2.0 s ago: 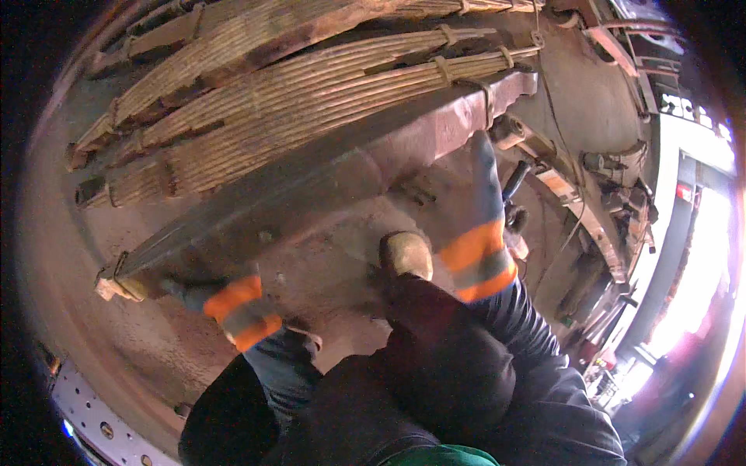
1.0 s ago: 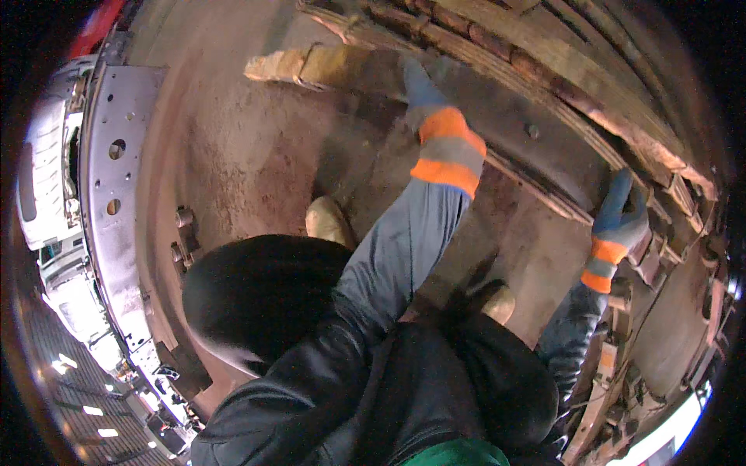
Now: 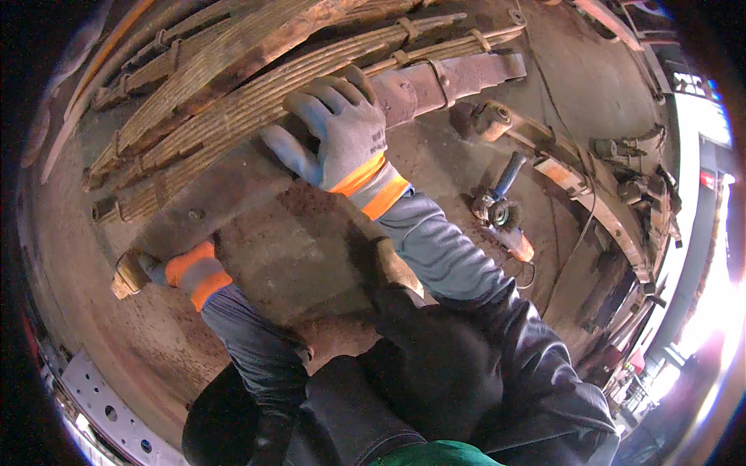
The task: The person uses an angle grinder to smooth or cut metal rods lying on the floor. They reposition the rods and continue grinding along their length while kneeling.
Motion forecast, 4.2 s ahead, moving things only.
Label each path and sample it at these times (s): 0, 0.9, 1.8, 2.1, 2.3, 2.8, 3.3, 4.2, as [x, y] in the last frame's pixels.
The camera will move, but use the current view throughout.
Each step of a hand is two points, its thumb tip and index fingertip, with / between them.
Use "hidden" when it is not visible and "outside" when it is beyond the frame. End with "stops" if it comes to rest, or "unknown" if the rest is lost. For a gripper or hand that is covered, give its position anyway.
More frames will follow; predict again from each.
dark steel leaf spring pack: [233, 186] [227, 171] [268, 197] [270, 213] [275, 214] [273, 216] [225, 156] [234, 156]
left hand: [141, 246]/[148, 233] [138, 230]/[140, 221] [145, 244]/[148, 234] [158, 260]/[161, 247] [165, 269]/[168, 255] [155, 254]/[161, 238] [135, 228]/[144, 212] [144, 250]/[155, 230]
right hand: [270, 141]/[292, 105] [322, 92]/[345, 54] [371, 73]/[390, 83] [358, 94]/[385, 102] [356, 109]/[373, 112] [360, 117]/[390, 120] [283, 101]/[307, 80] [292, 107]/[310, 81]

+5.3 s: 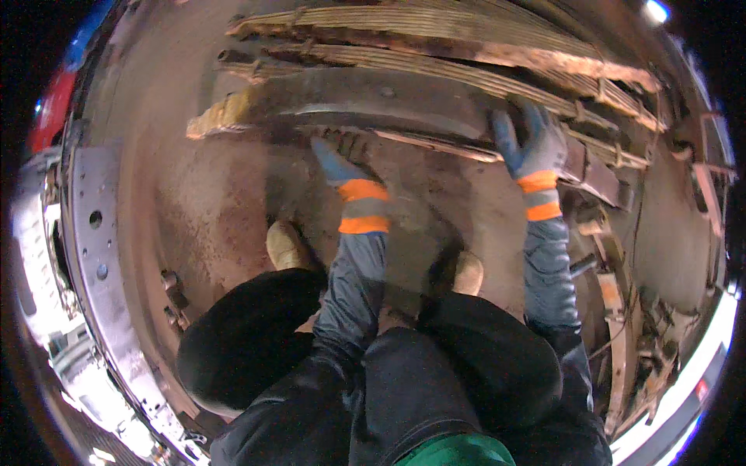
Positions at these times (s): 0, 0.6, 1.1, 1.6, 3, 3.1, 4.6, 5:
dark steel leaf spring pack: [388, 99] [438, 101] [427, 175] stops
blue and orange angle grinder: [574, 286] [574, 286] [550, 293] [538, 296] [640, 401] [641, 393] [575, 187] [581, 200]
left hand: [308, 140]/[329, 127] [331, 130]/[349, 124] [355, 135]/[379, 130] [441, 143]/[447, 151] [509, 444]/[571, 382] [504, 442]/[565, 375] [517, 272]/[543, 242] [512, 108]/[525, 71]
right hand: [495, 117]/[514, 101] [485, 116]/[507, 100] [577, 191]/[607, 167] [536, 329]/[559, 314] [614, 460]/[638, 340] [609, 459]/[630, 336] [550, 190]/[555, 189] [547, 202]/[559, 205]

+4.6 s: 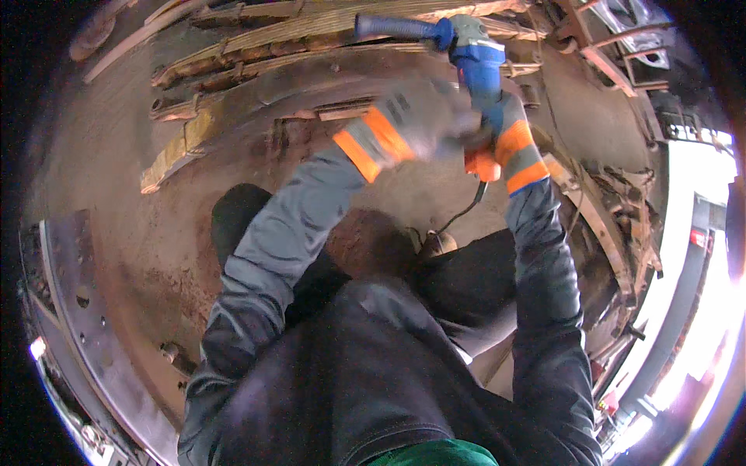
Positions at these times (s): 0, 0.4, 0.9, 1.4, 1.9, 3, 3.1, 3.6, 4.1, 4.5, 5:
blue and orange angle grinder: [479, 84] [488, 92] [476, 98] [454, 82] [458, 66] [476, 76] [469, 74] [467, 73] [483, 91] [470, 91] [479, 96]
left hand: [469, 143]/[475, 116] [417, 53]/[417, 28] [394, 47]/[397, 26] [377, 50]/[369, 29] [363, 46]/[356, 33] [389, 48]/[381, 38] [381, 47]/[371, 39] [389, 51]/[379, 37] [408, 65]/[400, 53] [386, 63]/[378, 48] [399, 62]/[393, 51]
right hand: [464, 91]/[466, 92] [466, 104]/[475, 105] [458, 98]/[458, 100] [430, 88]/[439, 92] [439, 82]/[449, 77] [452, 88]/[464, 79] [448, 87]/[458, 77] [447, 86]/[458, 82] [465, 105]/[479, 102] [450, 104]/[462, 100] [459, 113]/[470, 104]

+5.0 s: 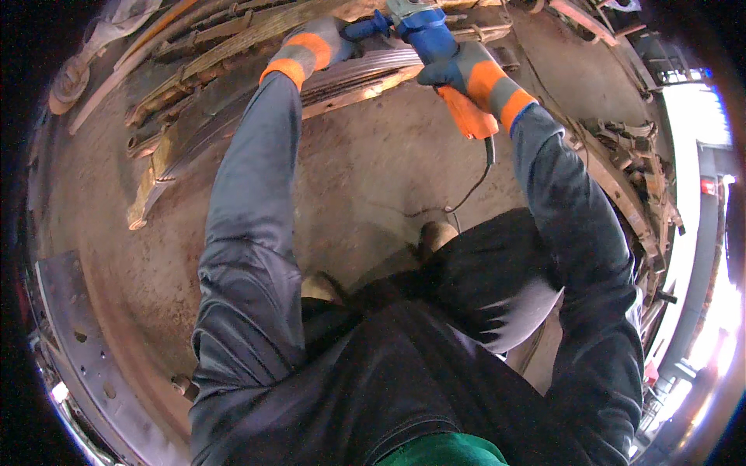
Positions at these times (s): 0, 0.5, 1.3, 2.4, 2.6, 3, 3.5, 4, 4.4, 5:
blue and orange angle grinder: [441, 58] [421, 54] [419, 60] [407, 42] [423, 34] [450, 35] [416, 41] [384, 39] [348, 45] [410, 34]
left hand: [349, 45]/[343, 37] [325, 45]/[308, 36] [319, 42]/[310, 28] [307, 43]/[292, 35] [342, 29]/[327, 21] [349, 21]/[337, 10] [315, 32]/[306, 28] [288, 58]/[270, 36] [249, 81]/[237, 58] [313, 42]/[293, 35]
right hand: [420, 79]/[434, 69] [399, 75]/[417, 70] [385, 89]/[405, 82] [377, 71]/[398, 58] [398, 52]/[408, 47] [439, 54]/[445, 51] [395, 59]/[410, 52] [364, 49]/[379, 47] [339, 79]/[338, 62] [384, 52]/[397, 42]

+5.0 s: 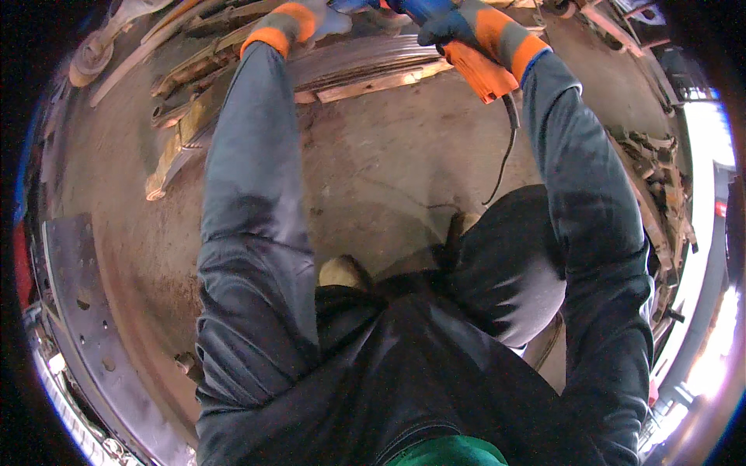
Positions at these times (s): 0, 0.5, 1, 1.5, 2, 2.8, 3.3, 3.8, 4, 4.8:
blue and orange angle grinder: [444, 26] [396, 25] [431, 33] [447, 38] [442, 40] [418, 25] [419, 16] [389, 22] [418, 21] [375, 34]
left hand: [350, 25]/[328, 18] [307, 42]/[290, 26] [339, 40]/[318, 20] [349, 34]/[327, 23] [334, 33]/[317, 11] unknown
right hand: [420, 40]/[431, 33] [376, 41]/[378, 32] [413, 51]/[428, 48] [430, 57]/[441, 54] [427, 61]/[438, 59] [398, 41]/[410, 33] [396, 30]/[406, 20] [372, 36]/[382, 25] [398, 45]/[417, 31] [381, 51]/[389, 35]

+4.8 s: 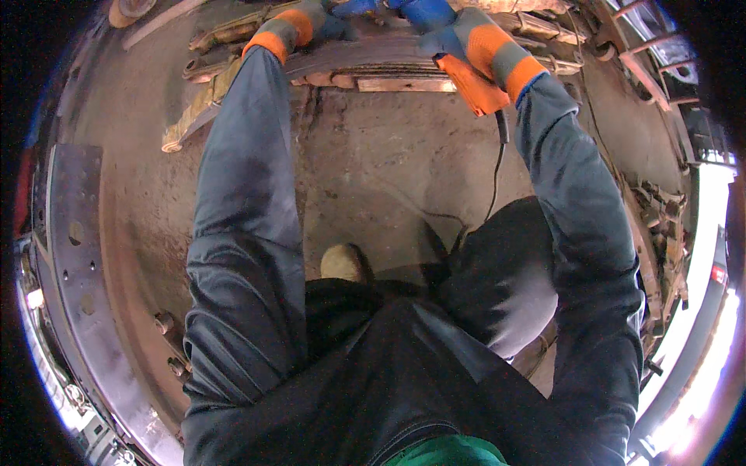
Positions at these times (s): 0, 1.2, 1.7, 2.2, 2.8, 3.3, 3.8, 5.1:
blue and orange angle grinder: [441, 34] [469, 19] [451, 16] [425, 10] [439, 10] [390, 11] [399, 16] [336, 19]
left hand: [357, 34]/[344, 18] [391, 23]/[365, 4] [364, 23]/[344, 13] [342, 24]/[321, 23] [351, 19]/[335, 11] unknown
right hand: [441, 52]/[452, 39] [456, 40]/[469, 33] [431, 32]/[443, 33] [416, 27]/[428, 24] [424, 30]/[432, 30] [377, 27]/[391, 19] [396, 29]/[407, 25] [322, 44]/[331, 33]

